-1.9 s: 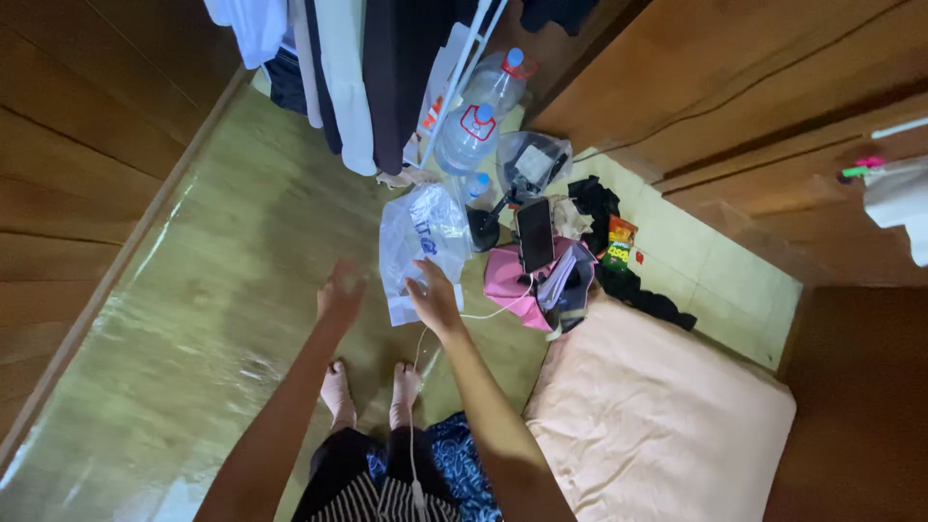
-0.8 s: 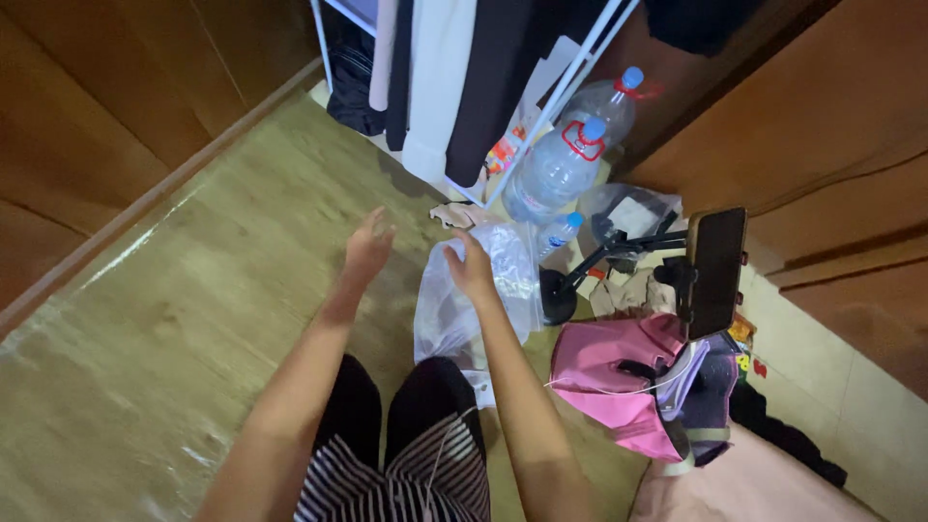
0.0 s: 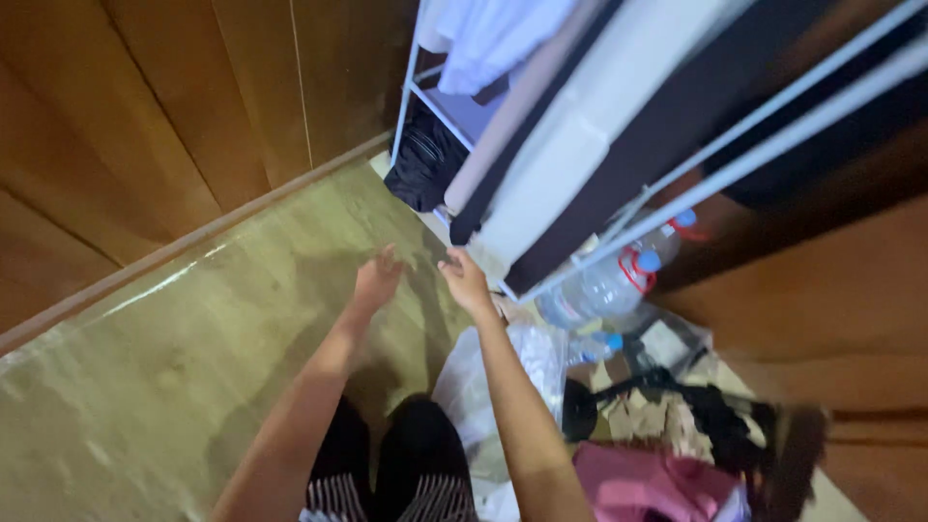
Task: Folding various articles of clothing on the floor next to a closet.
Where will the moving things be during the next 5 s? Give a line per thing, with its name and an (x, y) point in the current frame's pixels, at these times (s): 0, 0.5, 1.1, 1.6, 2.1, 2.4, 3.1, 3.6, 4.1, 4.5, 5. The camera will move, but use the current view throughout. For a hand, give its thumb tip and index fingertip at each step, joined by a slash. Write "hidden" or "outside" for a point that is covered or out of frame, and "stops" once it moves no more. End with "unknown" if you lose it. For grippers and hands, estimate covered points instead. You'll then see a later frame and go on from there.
large shiny black garment: (423, 167) (423, 167) (423, 167) (434, 147) (421, 163) (419, 182) (416, 207) (342, 298) (249, 393) stops
matte black garment: hidden hidden (464, 145) (464, 145) (464, 145) (464, 145) (464, 145) (464, 145) (438, 155) (456, 168) (394, 229)
left hand: (406, 266)/(397, 235) (407, 226)/(397, 211) (407, 213)/(398, 201) (417, 224)/(410, 216) (374, 248)/(369, 245) (377, 310)/(379, 306) (362, 266)/(353, 268) (273, 321)/(250, 303) (423, 229)/(415, 207) (419, 243)/(414, 232) (376, 271)/(359, 232)
right hand: (439, 262)/(447, 248) (430, 226)/(439, 212) (435, 186)/(437, 184) (449, 180)/(462, 156) (378, 259)/(374, 257) (434, 186)/(447, 181) (398, 294)/(404, 291) (382, 269)/(378, 265) (446, 210)/(448, 189) (439, 213)/(449, 218) (353, 311)/(354, 307)

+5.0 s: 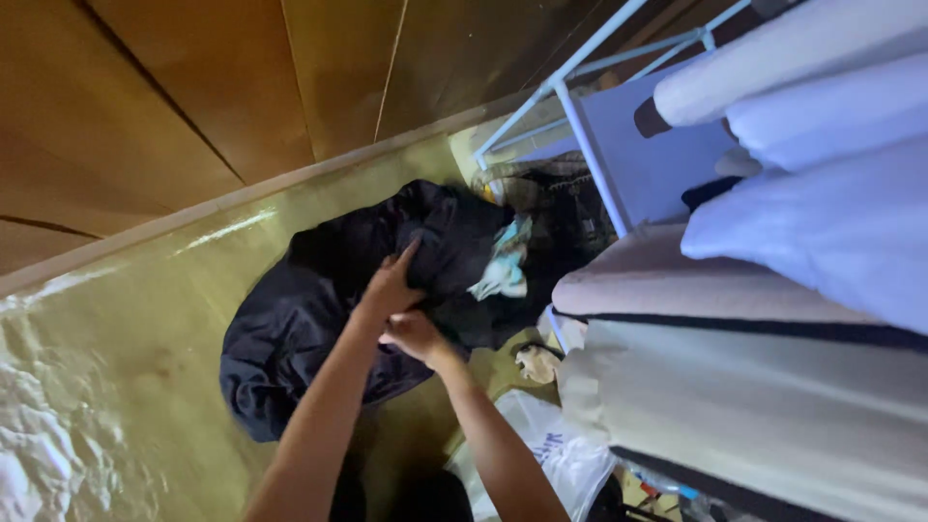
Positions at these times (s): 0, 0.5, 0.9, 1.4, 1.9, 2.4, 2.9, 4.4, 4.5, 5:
matte black garment: (464, 268) (353, 298) (330, 332) (349, 295) stops
small pale green patterned cloth: (503, 264) (364, 304) (334, 324) (361, 221) stops
bundle of beige and pink socks: hidden hidden hidden hidden hidden hidden hidden (440, 507) outside outside
left hand: (421, 292)/(416, 238) (301, 342)/(302, 334) (241, 390)/(240, 365) (432, 408)/(425, 398) (539, 412)/(548, 395) (594, 340)/(614, 339) (597, 339)/(600, 324) (430, 481)/(428, 455) outside/(417, 496) outside
right hand: (382, 334)/(384, 328) (431, 330)/(434, 325) (325, 407)/(360, 378) (434, 411)/(445, 392) (523, 417)/(534, 406) (592, 359)/(601, 347) (568, 318)/(601, 307) (454, 511)/(458, 490) outside/(452, 515) outside

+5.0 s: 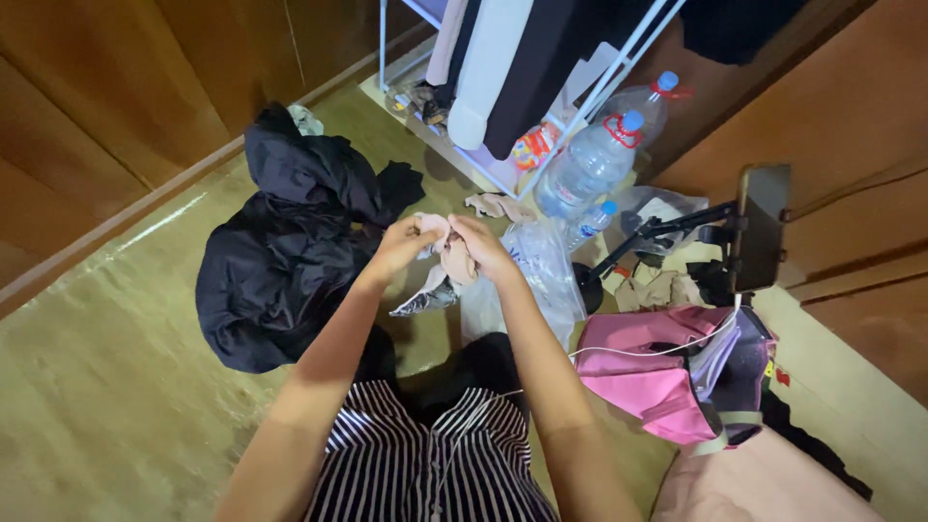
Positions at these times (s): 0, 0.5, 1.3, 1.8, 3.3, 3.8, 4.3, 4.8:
bundle of beige and pink socks: (442, 258) (458, 255) (457, 276) (457, 234) (447, 259) (452, 227) (478, 218) (459, 213)
left hand: (439, 235)/(437, 232) (449, 224)/(448, 221) (435, 247)/(427, 238) (417, 215)/(426, 217) (444, 235)/(435, 234) (440, 187)/(436, 195) (385, 154)/(395, 171) (428, 182)/(451, 190)
right hand: (450, 222)/(446, 232) (457, 236)/(456, 233) (457, 246)/(468, 252) (487, 214)/(483, 192) (470, 225)/(480, 220) (481, 216)/(474, 214) (507, 200)/(500, 206) (460, 209)/(456, 200)

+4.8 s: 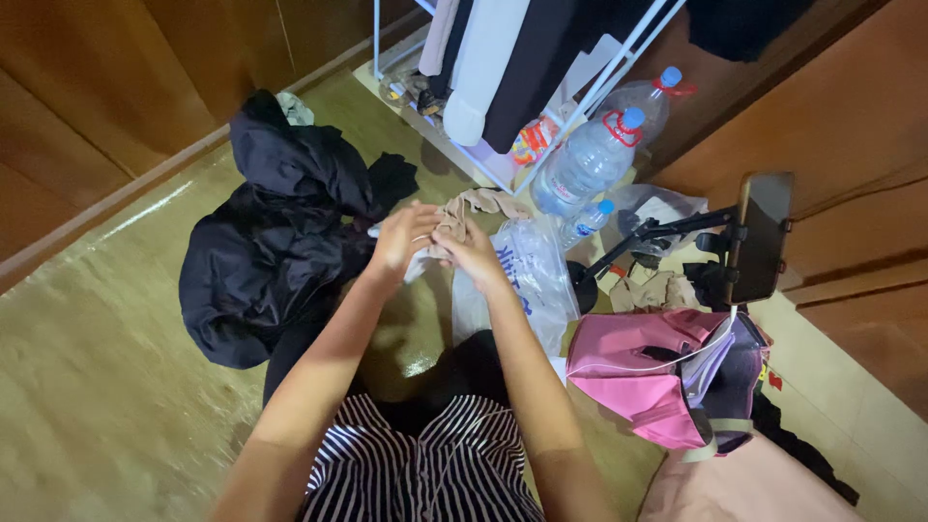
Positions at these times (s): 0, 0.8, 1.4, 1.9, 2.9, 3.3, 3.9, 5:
bundle of beige and pink socks: (442, 232) (464, 224) (439, 227) (436, 263) (453, 220) (427, 236) (420, 218) (429, 253)
left hand: (410, 200)/(434, 207) (409, 271)/(405, 261) (441, 273)/(404, 221) (438, 270)/(443, 265) (410, 234)/(410, 231) (398, 225)/(427, 231) (406, 216)/(416, 212) (439, 250)/(436, 256)
right hand: (443, 229)/(438, 218) (505, 195)/(496, 185) (457, 209)/(468, 181) (477, 204)/(486, 190) (470, 214)/(479, 204) (453, 222)/(445, 219) (430, 248)/(437, 208) (454, 239)/(451, 231)

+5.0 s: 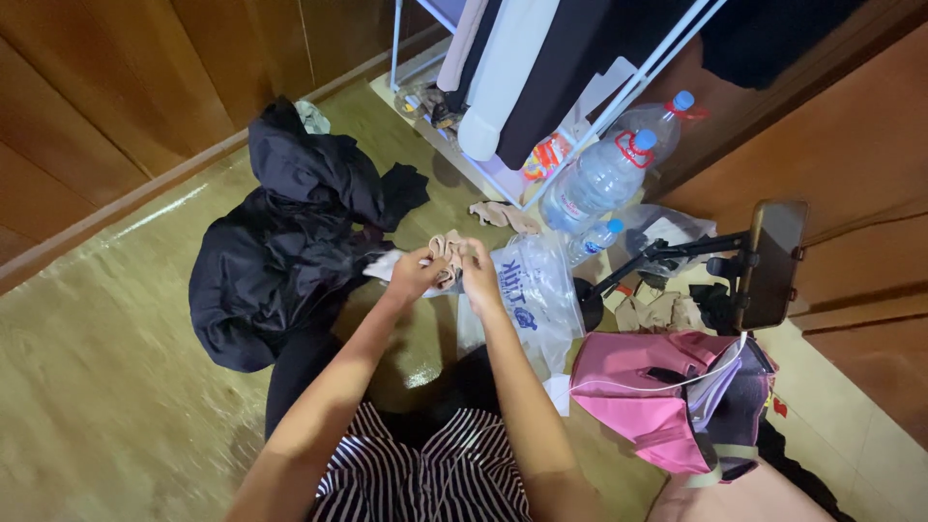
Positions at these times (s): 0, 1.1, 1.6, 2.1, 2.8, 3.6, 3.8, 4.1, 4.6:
bundle of beige and pink socks: (438, 261) (429, 256) (443, 256) (445, 248) (448, 243) (436, 270) (426, 275) (443, 227) (462, 229)
left hand: (449, 258)/(445, 264) (416, 233)/(433, 235) (421, 238)/(407, 230) (439, 241)/(442, 246) (423, 238)/(431, 237) (423, 238)/(430, 239) (427, 241)/(436, 238) (418, 239)/(421, 239) (439, 256)/(437, 248)
right hand: (463, 247)/(461, 240) (452, 254)/(449, 240) (455, 253)/(470, 241) (441, 253)/(452, 236) (455, 253)/(462, 236) (460, 253)/(429, 242) (459, 244)/(422, 242) (459, 232)/(441, 219) (473, 231)/(464, 225)

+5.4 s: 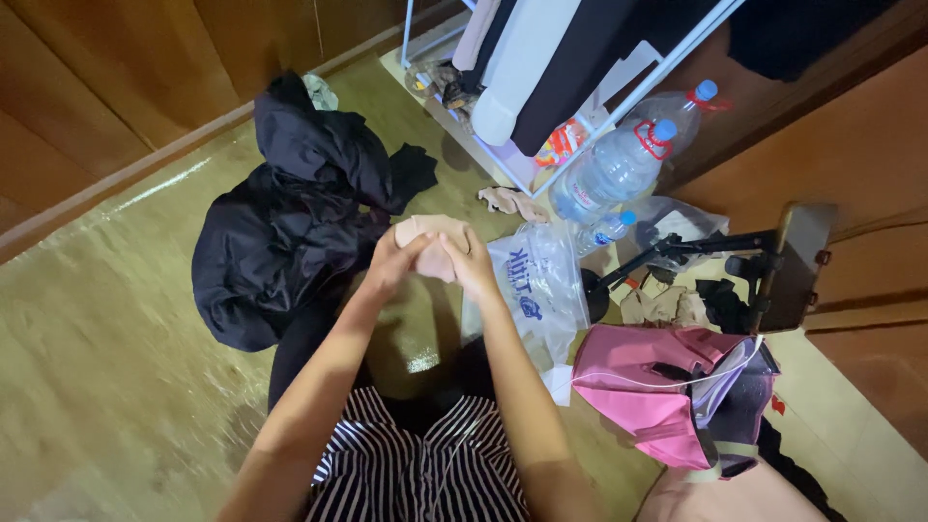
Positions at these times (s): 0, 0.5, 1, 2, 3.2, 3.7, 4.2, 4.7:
matte black garment: (328, 145) (328, 145) (328, 145) (328, 145) (362, 132) (495, 159) (435, 227) (366, 224)
left hand: (430, 236)/(427, 229) (435, 245)/(415, 243) (426, 220)/(420, 220) (453, 158)/(459, 160) (309, 176)/(268, 154) (400, 232)/(416, 216) (373, 191)/(363, 176) (225, 71)/(221, 78)
right hand: (441, 236)/(444, 230) (443, 238)/(452, 246) (448, 238)/(462, 219) (531, 163)/(522, 159) (398, 91)/(389, 69) (643, 10)/outside (517, 141)/(525, 160) (521, 195)/(528, 201)

